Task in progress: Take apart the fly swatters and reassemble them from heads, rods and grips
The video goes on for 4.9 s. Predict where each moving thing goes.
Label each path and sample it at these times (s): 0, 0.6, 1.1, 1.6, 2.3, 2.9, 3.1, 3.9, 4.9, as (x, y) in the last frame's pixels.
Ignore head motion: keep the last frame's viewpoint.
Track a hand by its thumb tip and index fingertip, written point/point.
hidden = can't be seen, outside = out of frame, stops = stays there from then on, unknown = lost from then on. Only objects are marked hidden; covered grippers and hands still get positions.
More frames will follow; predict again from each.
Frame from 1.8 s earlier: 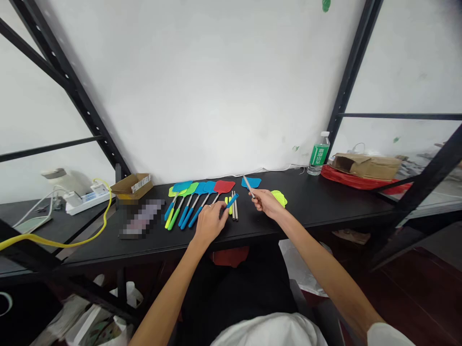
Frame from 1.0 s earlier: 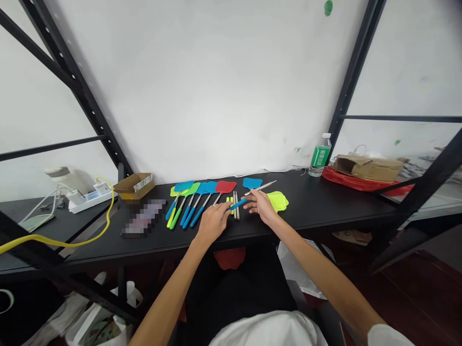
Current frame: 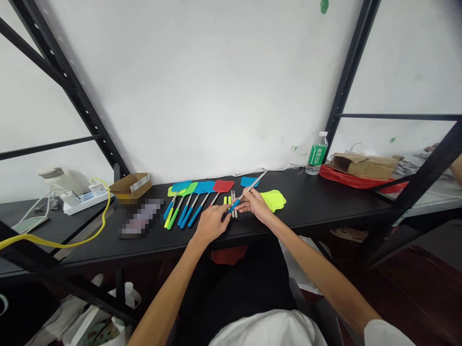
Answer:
metal swatter rod: (253, 185) (251, 181) (251, 181) (252, 183) (243, 177) (235, 177) (233, 178) (243, 180) (239, 188)
right hand: (243, 189)/(243, 194) (241, 193)/(242, 196) (240, 194)/(239, 196) (238, 196)/(235, 196) (234, 204)/(233, 207) (233, 207)/(233, 211) (232, 207)/(232, 210) (240, 199)/(235, 195) (237, 200)/(235, 200)

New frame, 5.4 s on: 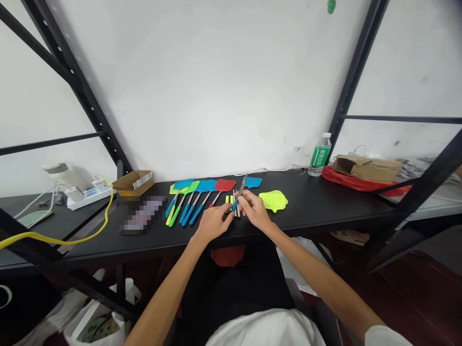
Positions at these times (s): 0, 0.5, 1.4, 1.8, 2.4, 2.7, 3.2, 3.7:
blue swatter grip: (235, 206) (235, 206) (236, 206) (235, 206) (275, 213) (351, 246) (345, 254) (337, 246)
metal swatter rod: (242, 186) (244, 187) (246, 188) (247, 189) (286, 187) (404, 228) (396, 239) (391, 225)
left hand: (233, 213)/(233, 212) (232, 213)/(233, 210) (233, 214)/(233, 211) (233, 214)/(233, 211) (278, 222)/(275, 232) (365, 267)/(350, 266) (357, 277)/(340, 272) (343, 263)/(337, 267)
right hand: (241, 198)/(234, 196) (239, 199)/(238, 200) (240, 197)/(239, 201) (239, 198)/(241, 202) (234, 195)/(219, 216) (203, 247)/(200, 259) (207, 274)/(203, 257) (207, 271)/(203, 257)

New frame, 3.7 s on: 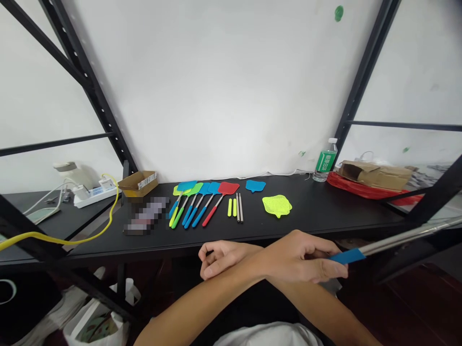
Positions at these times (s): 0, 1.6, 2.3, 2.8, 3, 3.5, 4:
blue swatter grip: (346, 257) (244, 201) (220, 202) (222, 207) (225, 208) stops
metal swatter rod: (406, 236) (264, 174) (231, 187) (236, 191) (240, 195) (244, 198) (244, 199)
blue swatter head: (255, 185) (255, 185) (248, 185) (250, 175) (250, 170) (279, 174) (275, 182)
left hand: (354, 274)/(346, 278) (248, 210)/(251, 216) (222, 208)/(224, 200) (224, 210)/(227, 201) (226, 212)/(229, 204) (229, 213)/(232, 207) (230, 213)/(232, 208)
right hand: (209, 276)/(206, 261) (235, 214)/(235, 209) (247, 191)/(252, 183) (250, 185)/(246, 182) (258, 176)/(256, 177) (268, 181)/(270, 183) (264, 187)/(263, 189)

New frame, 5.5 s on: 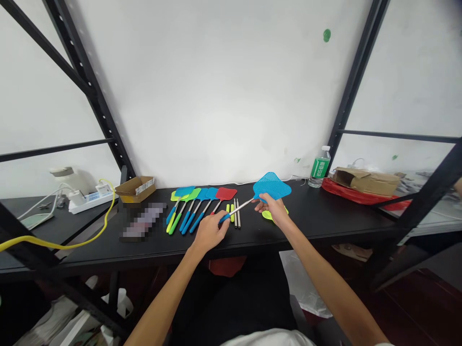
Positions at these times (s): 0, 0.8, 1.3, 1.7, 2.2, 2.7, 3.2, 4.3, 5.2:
blue swatter grip: (224, 218) (224, 219) (222, 219) (224, 218) (224, 217) (214, 207) hidden hidden hidden
metal swatter rod: (242, 206) (241, 206) (238, 207) (238, 207) (238, 207) (222, 196) (220, 206) stops
blue swatter head: (271, 187) (271, 188) (268, 186) (266, 188) (266, 190) (237, 176) (229, 194) stops
metal swatter rod: (238, 214) (238, 214) (238, 214) (238, 214) (238, 214) (238, 214) (239, 209) (244, 209) (248, 196)
left hand: (229, 219)/(230, 219) (228, 220)/(229, 220) (228, 219)/(228, 221) (227, 219)/(228, 217) (226, 218)/(228, 212) (214, 216)/(220, 207) (221, 220)/(221, 218) (220, 217)/(223, 208) (218, 218)/(226, 212)
right hand: (260, 195)/(257, 197) (258, 196)/(265, 202) (256, 196)/(263, 209) (254, 198)/(256, 210) (252, 198)/(257, 210) (238, 220)/(239, 226) (238, 220)/(238, 225) (243, 220)/(238, 212) (245, 209)/(247, 197)

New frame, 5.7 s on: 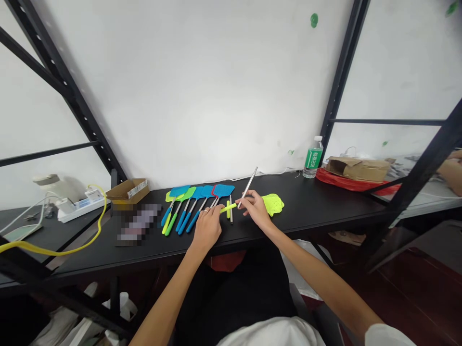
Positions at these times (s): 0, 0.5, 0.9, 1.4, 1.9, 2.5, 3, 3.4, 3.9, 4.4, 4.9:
metal swatter rod: (248, 187) (250, 187) (253, 187) (244, 185) (232, 187) (245, 193) (246, 194) (247, 194) (243, 193) stops
neon yellow swatter head: (272, 204) (272, 204) (272, 204) (272, 204) (272, 204) (272, 204) (272, 204) (272, 204) (272, 204) (271, 203) (277, 185)
left hand: (215, 217)/(224, 207) (217, 217)/(226, 208) (225, 217)/(228, 211) stops
right hand: (241, 199)/(243, 195) (241, 198)/(245, 195) (240, 198)/(244, 195) (236, 203)/(236, 198) (236, 204)/(233, 201) (242, 197)/(238, 194) (241, 198)/(240, 197) (239, 198)/(240, 200) (261, 207)/(262, 187) (269, 206)/(270, 190) (276, 181)/(276, 179)

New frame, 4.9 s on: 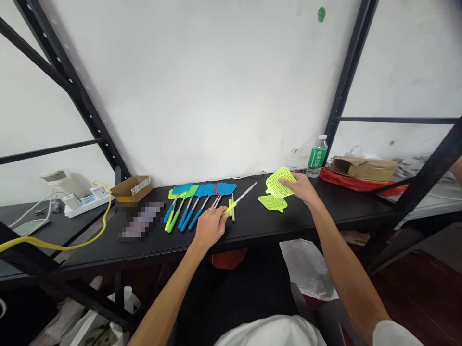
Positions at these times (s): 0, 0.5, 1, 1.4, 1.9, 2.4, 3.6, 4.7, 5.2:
neon yellow swatter grip: (230, 209) (231, 209) (232, 210) (233, 211) (234, 211) (233, 211) (221, 215) (224, 214) hidden
metal swatter rod: (246, 192) (248, 194) (250, 194) (252, 198) (252, 199) (251, 198) (235, 207) (241, 204) (213, 193)
neon yellow swatter head: (281, 183) (280, 178) (279, 177) (280, 179) (280, 179) (280, 179) (257, 193) (262, 192) (221, 174)
left hand: (226, 214)/(227, 212) (227, 215)/(228, 211) (228, 215)/(230, 211) (228, 216)/(230, 212) (228, 216)/(231, 213) (230, 216)/(231, 213) (229, 214)/(228, 211) (229, 215)/(230, 210) (208, 213)/(214, 204)
right hand: (280, 180)/(279, 178) (281, 174)/(279, 171) (279, 173)/(277, 172) (285, 169)/(280, 169) (284, 169)/(280, 168) (287, 168)/(286, 155) (255, 191)/(249, 190) (263, 184)/(258, 185) (265, 180)/(264, 170)

